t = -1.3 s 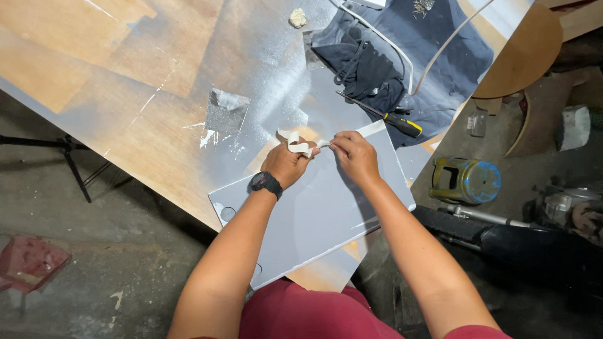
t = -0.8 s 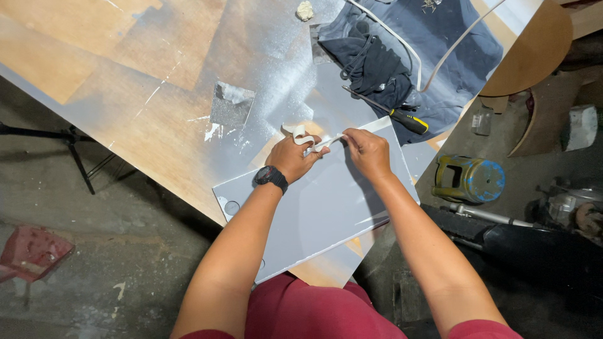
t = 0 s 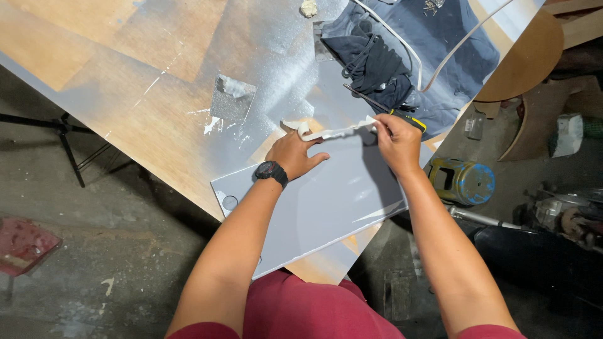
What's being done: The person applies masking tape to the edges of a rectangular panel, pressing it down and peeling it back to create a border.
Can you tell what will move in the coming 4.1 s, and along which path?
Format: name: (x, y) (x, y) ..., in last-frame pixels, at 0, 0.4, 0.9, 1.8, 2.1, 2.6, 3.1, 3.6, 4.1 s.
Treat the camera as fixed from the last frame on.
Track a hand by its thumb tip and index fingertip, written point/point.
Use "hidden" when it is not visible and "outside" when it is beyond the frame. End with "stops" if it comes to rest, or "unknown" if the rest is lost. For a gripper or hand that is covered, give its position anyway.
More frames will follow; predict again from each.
gray rectangular panel: (312, 195) (312, 195) (312, 195) (312, 195) (312, 195) (312, 195) (316, 192) (301, 204) (270, 203)
strip of white masking tape: (329, 133) (336, 131) (363, 131) (442, 110) (424, 138) (318, 195) (262, 221) (222, 232) (171, 246)
left hand: (326, 157)/(318, 144) (324, 157)/(319, 141) (323, 157)/(318, 144) (325, 156)/(319, 143) (328, 145)/(327, 135) (319, 172)/(327, 176) (233, 195)/(234, 179) (215, 222)/(207, 228) (139, 233)/(123, 216)
right hand: (377, 121)/(374, 119) (393, 121)/(390, 118) (409, 117)/(406, 113) (495, 107)/(486, 104) (436, 138)/(432, 130) (384, 178)/(380, 172) (383, 135)/(393, 123) (368, 142)/(376, 128) (393, 176)/(410, 150)

